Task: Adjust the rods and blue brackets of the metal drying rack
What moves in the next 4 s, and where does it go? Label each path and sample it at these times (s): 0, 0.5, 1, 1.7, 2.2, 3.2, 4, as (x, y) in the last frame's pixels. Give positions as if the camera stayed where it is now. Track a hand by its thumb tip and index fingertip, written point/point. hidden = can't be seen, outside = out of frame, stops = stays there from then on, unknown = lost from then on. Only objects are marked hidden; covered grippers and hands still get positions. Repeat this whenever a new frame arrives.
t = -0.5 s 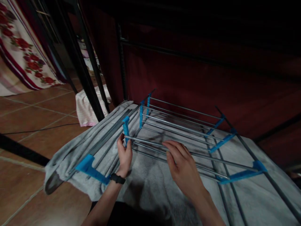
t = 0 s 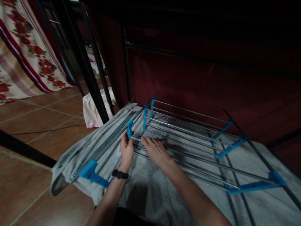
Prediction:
left hand: (132, 139)/(128, 130) (134, 134)/(133, 130) (132, 133)/(132, 131) (133, 130)/(129, 124) (133, 130)/(131, 126) (135, 134)/(128, 125) (110, 113)/(116, 113)
right hand: (148, 146)/(142, 139) (149, 141)/(144, 138) (150, 140)/(143, 133) (151, 140)/(143, 132) (152, 140)/(143, 132) (152, 141)/(145, 131) outside/(295, 174)

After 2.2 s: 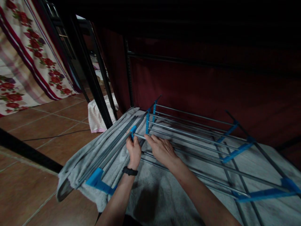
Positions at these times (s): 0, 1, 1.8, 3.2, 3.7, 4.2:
left hand: (136, 135)/(134, 130) (138, 138)/(131, 130) (114, 119)/(119, 119) unknown
right hand: (154, 144)/(145, 136) (154, 145)/(147, 135) outside unknown

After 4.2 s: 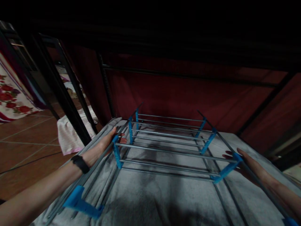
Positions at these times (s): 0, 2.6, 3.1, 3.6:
metal drying rack with blue brackets: (167, 154) (169, 146) stops
left hand: (118, 129)/(125, 135) (142, 107)/(140, 112) stops
right hand: (236, 150)/(226, 152) (148, 117)/(146, 116) (146, 115)/(145, 116) (146, 115)/(145, 117)

